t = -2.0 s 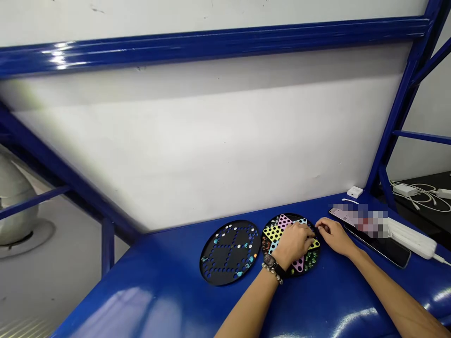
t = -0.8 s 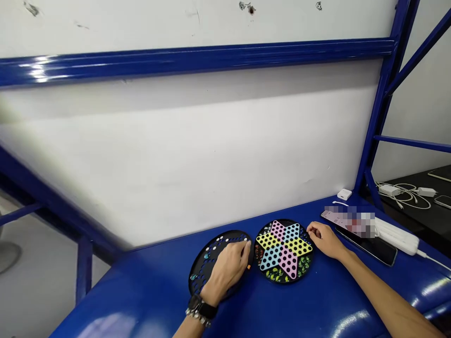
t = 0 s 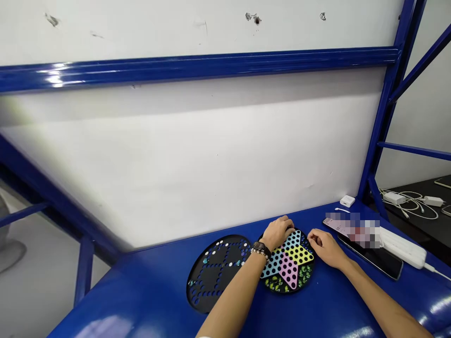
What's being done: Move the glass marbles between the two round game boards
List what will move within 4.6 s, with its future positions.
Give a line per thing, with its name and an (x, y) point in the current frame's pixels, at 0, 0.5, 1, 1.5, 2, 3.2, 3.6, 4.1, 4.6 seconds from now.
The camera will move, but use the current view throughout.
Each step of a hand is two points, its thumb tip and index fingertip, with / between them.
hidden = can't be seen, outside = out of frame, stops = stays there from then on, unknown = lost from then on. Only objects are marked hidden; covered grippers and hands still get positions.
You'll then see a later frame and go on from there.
left hand: (296, 228)/(294, 229) (206, 254)/(213, 248) (206, 268)/(208, 261) (241, 256)/(242, 260) (267, 232)/(267, 236) (250, 258)/(253, 256) (245, 276)/(252, 270) (265, 254)/(267, 256) (298, 263)/(301, 264)

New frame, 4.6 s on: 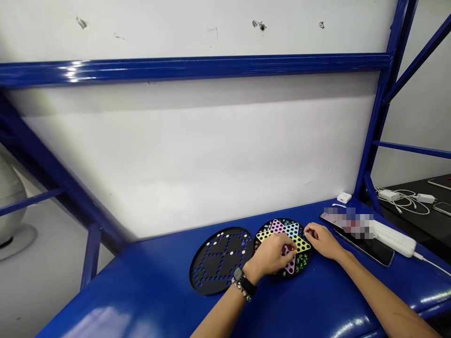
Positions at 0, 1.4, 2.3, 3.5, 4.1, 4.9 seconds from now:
round game board lid, black inside with printed top: (222, 261) (220, 264) (287, 246) (283, 247) (283, 249) (284, 254)
left hand: (294, 252)/(297, 254) (204, 303)/(201, 301) (263, 226)/(260, 232) (258, 236)/(260, 229) (259, 240)/(260, 232) (261, 242)/(259, 240)
right hand: (305, 233)/(305, 237) (308, 250)/(307, 255) (299, 222)/(300, 219) (301, 228)/(297, 228) (301, 231)/(303, 232) (299, 233)/(304, 236)

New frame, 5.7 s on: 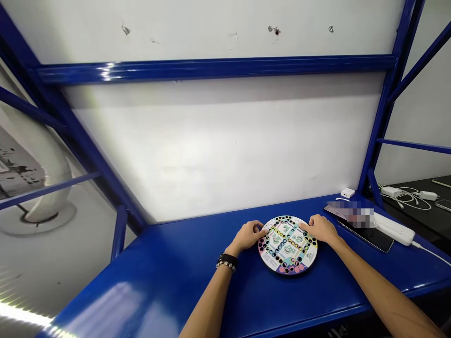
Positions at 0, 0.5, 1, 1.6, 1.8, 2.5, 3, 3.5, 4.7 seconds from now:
round game board lid, black inside with printed top: (288, 245) (285, 241) (212, 233) (212, 254) stops
left hand: (269, 231)/(264, 231) (265, 216)/(261, 222) (218, 246)/(221, 247) (276, 267)/(281, 264) (276, 265)/(277, 263) (271, 264)/(273, 261) (265, 265)/(276, 263) (267, 266)/(274, 268) (249, 231)/(253, 230)
right hand: (300, 224)/(312, 229) (300, 214)/(316, 221) (303, 219)/(305, 220) (300, 231)/(303, 235) (301, 230)/(303, 233) (301, 229)/(303, 234) (301, 231)/(303, 236) (300, 231)/(303, 238) (293, 239)/(296, 243)

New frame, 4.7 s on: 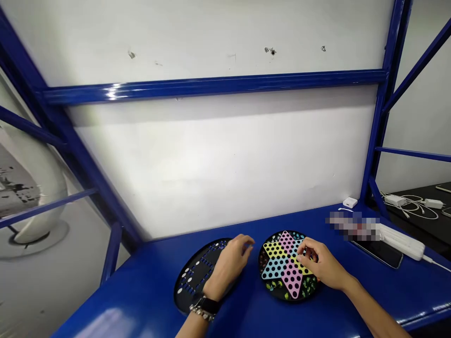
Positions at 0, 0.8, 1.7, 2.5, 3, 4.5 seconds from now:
left hand: (250, 247)/(254, 246) (240, 265)/(236, 247) (271, 284)/(275, 278) (274, 284)/(277, 288) (250, 249)/(251, 251) (279, 290)/(283, 289)

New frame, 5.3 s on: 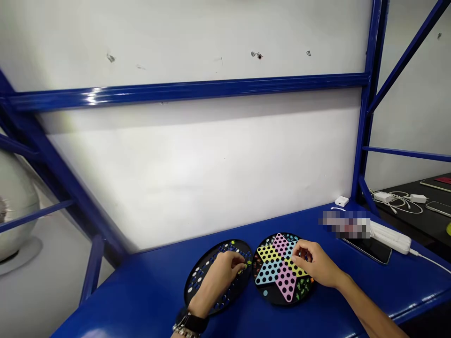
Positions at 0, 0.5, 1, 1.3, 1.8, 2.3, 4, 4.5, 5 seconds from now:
left hand: (243, 262)/(245, 265) (276, 270)/(282, 257) (302, 283)/(312, 286) (302, 278)/(308, 282) (307, 279)/(308, 287) (251, 266)/(259, 264) (255, 262)/(255, 271) (259, 261)/(259, 264) (233, 269)/(232, 271)
right hand: (291, 255)/(294, 262) (302, 241)/(305, 248) (303, 243)/(305, 250) (303, 243)/(305, 251) stops

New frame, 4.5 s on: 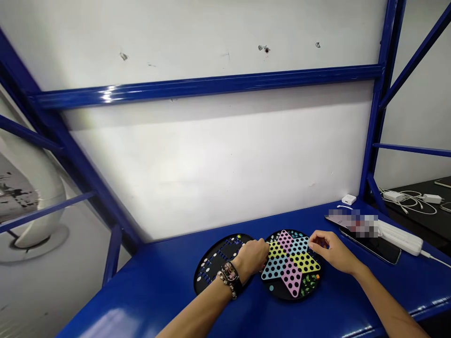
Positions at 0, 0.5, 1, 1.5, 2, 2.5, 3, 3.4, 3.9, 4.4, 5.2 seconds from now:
bunch of dark blue glass marbles: hidden hidden hidden hidden hidden hidden hidden hidden (309, 249) (310, 210) (318, 222)
left hand: (264, 256)/(264, 259) (238, 262)/(237, 264) (257, 269)/(265, 271) (239, 257)/(243, 257) (260, 256)/(263, 254) (233, 258)/(238, 255) (243, 257)/(245, 256) (279, 281)/(286, 265) (310, 311)/(308, 272) (307, 257)/(309, 248) (314, 249)/(312, 251)
right hand: (308, 242)/(311, 250) (307, 243)/(311, 251) (308, 243)/(312, 251) (308, 242)/(312, 250) (309, 242)/(312, 249) (317, 254)/(314, 254) (325, 254)/(313, 253) (323, 255)/(311, 254) (311, 252)/(311, 252) (308, 207)/(310, 209) (315, 214)/(314, 215)

